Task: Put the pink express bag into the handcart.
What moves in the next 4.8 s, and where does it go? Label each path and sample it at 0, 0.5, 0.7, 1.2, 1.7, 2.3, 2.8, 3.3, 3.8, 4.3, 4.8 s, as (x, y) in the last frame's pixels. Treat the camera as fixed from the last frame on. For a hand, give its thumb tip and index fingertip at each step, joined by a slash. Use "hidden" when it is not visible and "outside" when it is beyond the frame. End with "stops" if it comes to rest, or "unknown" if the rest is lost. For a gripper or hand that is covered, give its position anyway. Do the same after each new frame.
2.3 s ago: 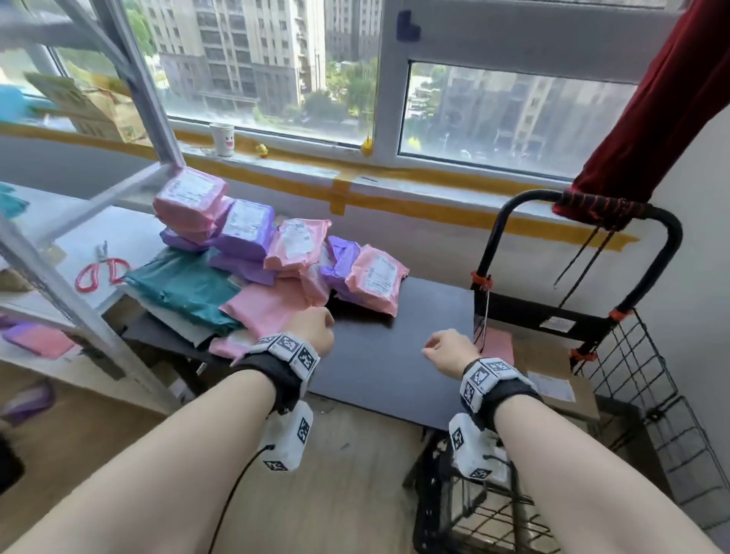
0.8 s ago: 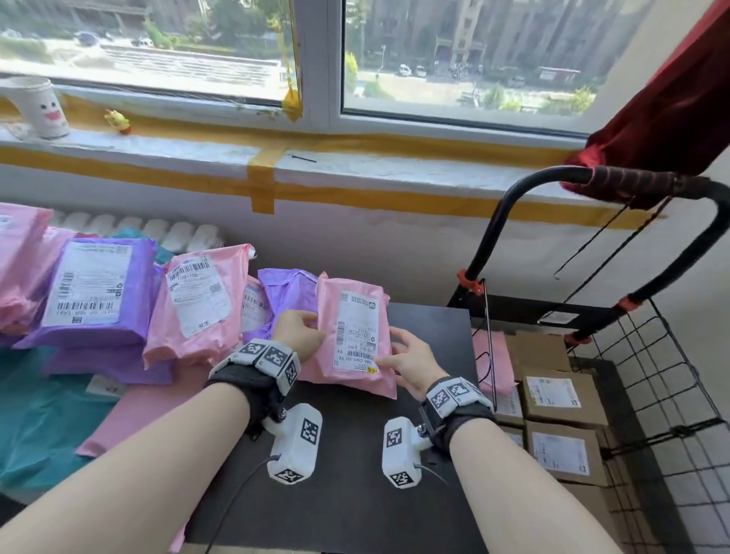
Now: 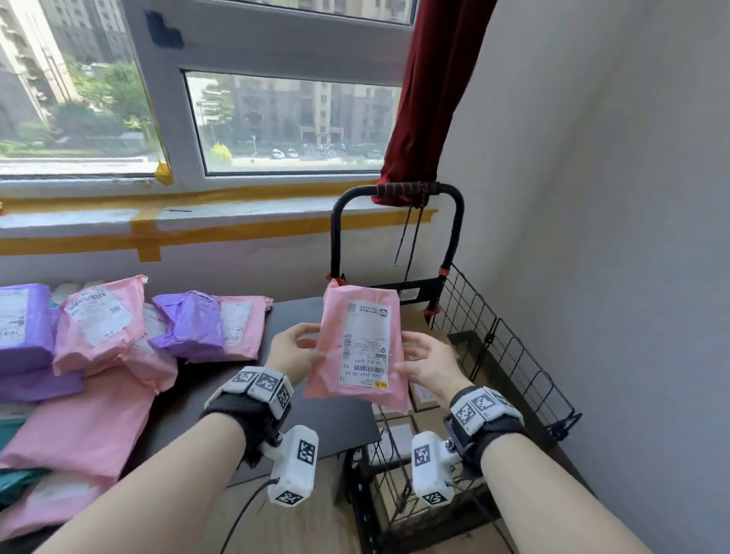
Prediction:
pink express bag with yellow-marked label: (360, 345) (482, 345) (489, 342) (434, 322) (408, 331) stops
small plain purple express bag: (189, 322) (189, 322) (189, 322) (189, 322) (189, 322) (189, 322) (189, 322) (189, 322) (189, 322) (200, 328) (216, 334)
pink express bag with straight label: (241, 326) (241, 326) (241, 326) (241, 326) (241, 326) (241, 326) (241, 326) (241, 326) (241, 326) (248, 326) (261, 321)
left hand: (323, 360)/(325, 334) (457, 353)/(452, 336) (465, 357)/(460, 337) (416, 331)/(409, 318) (391, 336)/(391, 336) (413, 340)/(409, 341) (424, 383)/(421, 381) (249, 426)/(254, 415) (182, 347)/(176, 331) (193, 321)/(173, 323) (196, 320)/(200, 326)
right hand: (393, 372)/(399, 338) (512, 354)/(505, 334) (517, 348)/(506, 332) (458, 326)/(450, 316) (427, 333)/(420, 326) (438, 327)/(437, 332) (459, 363)/(458, 366) (352, 388)/(351, 392) (281, 344)/(281, 335) (261, 332)/(266, 335) (273, 329)/(275, 324)

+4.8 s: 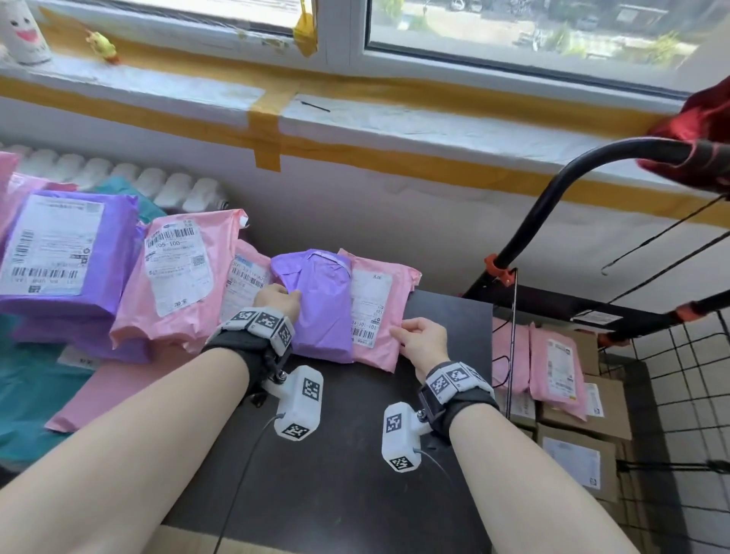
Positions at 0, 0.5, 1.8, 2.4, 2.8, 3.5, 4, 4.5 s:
small plain purple express bag: (317, 304) (330, 333) (636, 537) (527, 446) (498, 431) (483, 425) stops
pink express bag with straight label: (376, 308) (419, 336) outside (611, 474) (569, 452) (558, 466) stops
left hand: (295, 292)/(298, 307) (308, 326)/(300, 332) (620, 516)/(632, 540) (512, 435)/(509, 434) (484, 423)/(483, 423) (544, 469)/(527, 468) outside outside
right hand: (388, 332)/(394, 329) (441, 360)/(447, 360) outside (644, 486)/(637, 474) (595, 476)/(594, 464) (628, 494)/(618, 495) outside (365, 516)/(376, 508)

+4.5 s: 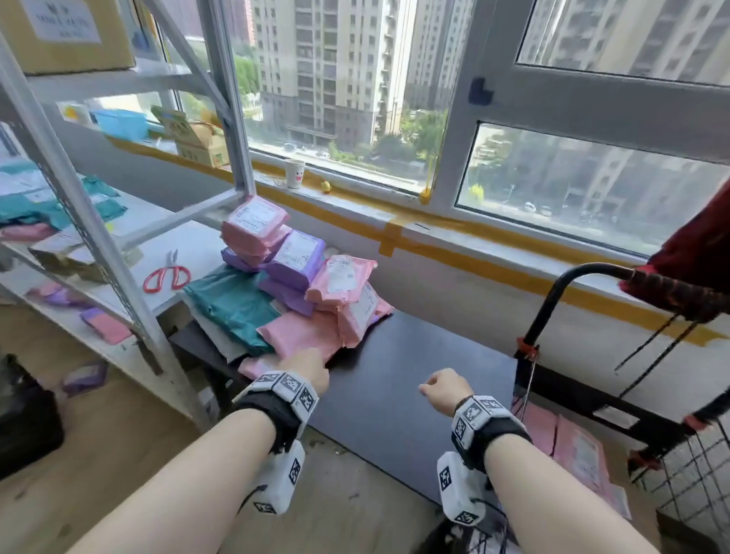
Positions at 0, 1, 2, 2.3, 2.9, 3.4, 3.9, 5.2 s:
pink express bag with slanted label: (341, 279) (341, 278) (443, 351) (552, 426) (662, 505) (624, 466) (631, 474) (632, 479)
left hand: (320, 367)/(316, 367) (314, 294)/(308, 295) (417, 352)/(417, 354) (534, 426)/(521, 422) (639, 526)/(624, 496) (613, 481)/(598, 467) (626, 488)/(599, 467) (497, 445)/(488, 437)
right hand: (420, 386)/(424, 396) (355, 290)/(363, 283) (460, 376)/(477, 363) (584, 466)/(599, 458) outside/(712, 542) (651, 503)/(648, 489) (630, 500)/(626, 477) (589, 477)/(580, 478)

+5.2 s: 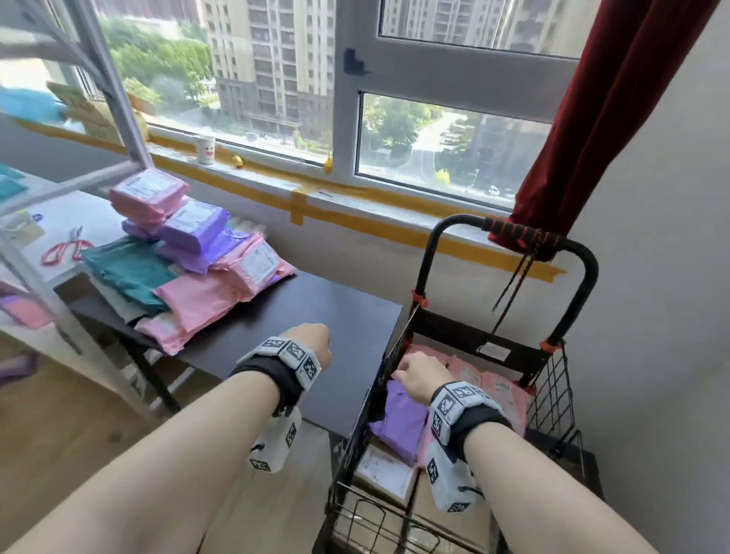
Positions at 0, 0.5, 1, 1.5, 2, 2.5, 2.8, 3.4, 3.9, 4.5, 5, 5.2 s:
pink express bag with blue-striped label: (255, 266) (255, 266) (255, 266) (257, 263) (257, 266) (285, 324) (355, 367) (490, 420) (495, 455) (487, 454) stops
left hand: (320, 350)/(322, 348) (193, 284)/(194, 291) (205, 262)/(210, 257) (240, 259)/(239, 262) (230, 272)/(235, 269) (245, 341)/(264, 321) (314, 376)/(337, 354) (458, 426)/(466, 412) (470, 460)/(475, 450) (461, 459)/(466, 453) (460, 438)/(463, 437) (457, 419)/(461, 420)
right hand: (400, 371)/(400, 376) (273, 316)/(277, 321) (250, 280)/(262, 290) (248, 277)/(260, 283) (248, 286)/(265, 279) (272, 356)/(306, 340) (342, 406)/(383, 387) (501, 455)/(514, 429) (504, 480)/(513, 465) (496, 472)/(505, 464) (501, 459)/(501, 459) (499, 435)/(494, 439)

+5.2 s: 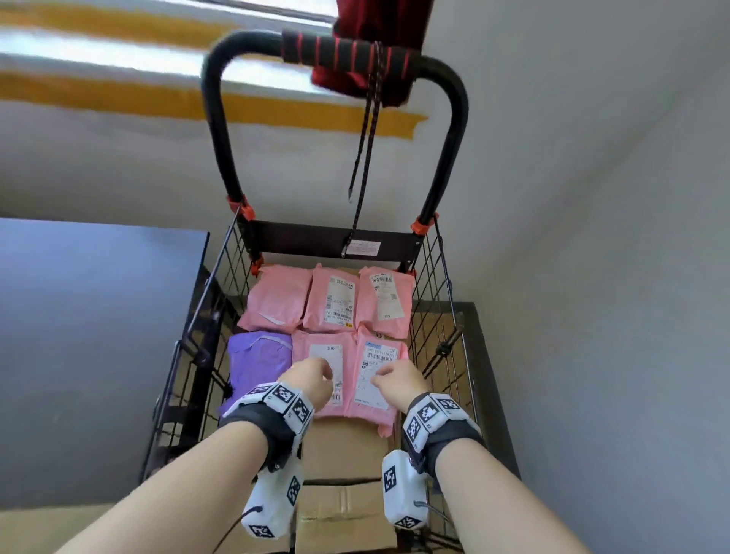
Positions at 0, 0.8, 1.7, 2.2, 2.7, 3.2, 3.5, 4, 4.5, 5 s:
thick pink express bag with red writing: outside outside outside outside outside outside outside (47, 352) (249, 396) (292, 420)
thick purple express bag with label: outside outside outside outside outside outside outside (210, 403) (353, 416) (370, 437)
left hand: (321, 378)/(329, 372) outside outside outside outside outside outside outside (216, 431)/(208, 416) (279, 452)/(264, 445)
right hand: (377, 376)/(374, 380) (69, 432)/(97, 425) outside outside outside outside outside (183, 493)/(229, 450) (356, 466)/(373, 447) (371, 464)/(393, 455)

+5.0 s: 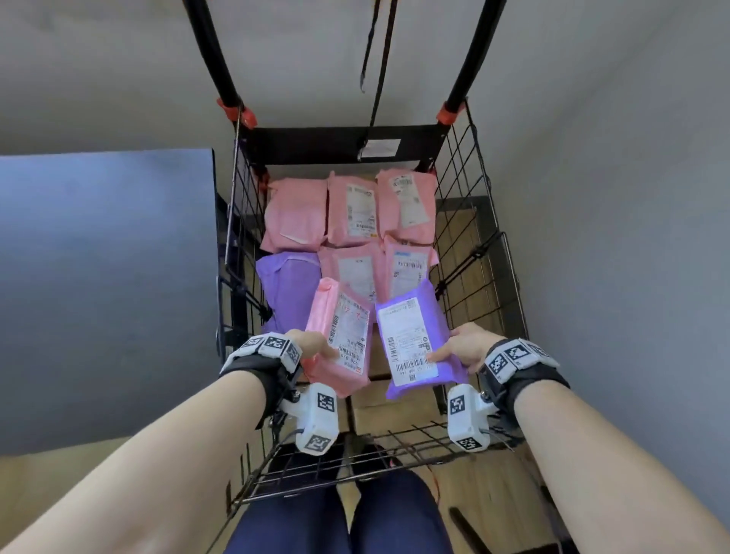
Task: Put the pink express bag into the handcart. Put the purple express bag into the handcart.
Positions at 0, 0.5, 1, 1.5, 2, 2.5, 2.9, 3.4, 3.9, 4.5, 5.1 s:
thick pink express bag with red writing: (341, 335) (359, 362) (363, 371) (362, 370) (356, 379) (373, 375) (370, 376) (370, 376) hidden hidden hidden
thick purple express bag with label: (413, 340) (411, 359) (417, 363) (415, 362) (404, 363) (418, 359) (422, 361) (422, 361) hidden hidden hidden
left hand: (336, 364)/(318, 358) (347, 391)/(332, 375) (364, 387)/(349, 390) (359, 381)/(341, 386) (352, 388)/(337, 389) (367, 384)/(355, 378) (350, 371)/(339, 362) (244, 342)/(251, 327) outside outside outside
right hand: (423, 365)/(436, 353) (430, 375)/(438, 370) (432, 370)/(432, 369) (429, 369)/(430, 358) (425, 371)/(421, 355) (431, 361)/(433, 356) (430, 358)/(437, 349) (370, 306)/(375, 306) outside outside outside

